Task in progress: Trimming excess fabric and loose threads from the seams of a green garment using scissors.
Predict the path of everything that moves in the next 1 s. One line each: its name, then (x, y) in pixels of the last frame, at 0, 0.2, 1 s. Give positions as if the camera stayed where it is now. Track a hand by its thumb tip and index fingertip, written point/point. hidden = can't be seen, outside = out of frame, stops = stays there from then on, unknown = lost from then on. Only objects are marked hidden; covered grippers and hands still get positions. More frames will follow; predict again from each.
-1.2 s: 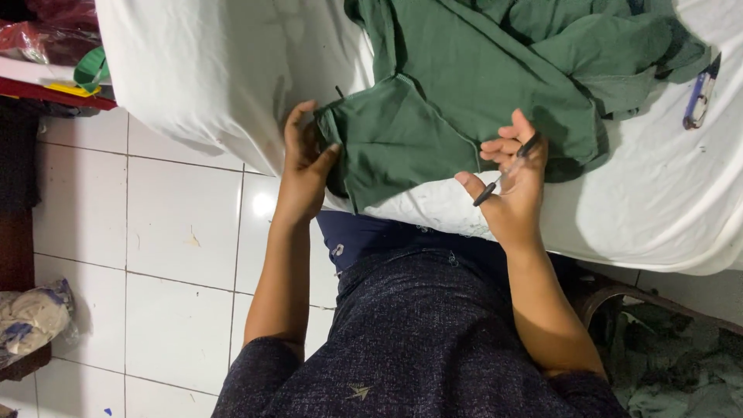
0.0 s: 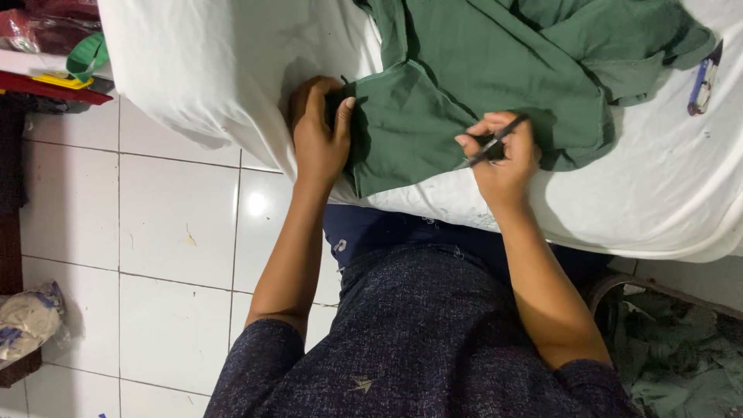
black-handled scissors: (492, 143) (447, 130) (505, 149)
left hand: (347, 97)/(338, 86) (350, 106)/(339, 85) (343, 106)/(339, 106)
right hand: (459, 134)/(486, 120) (456, 136)/(467, 126) (474, 133)/(496, 136)

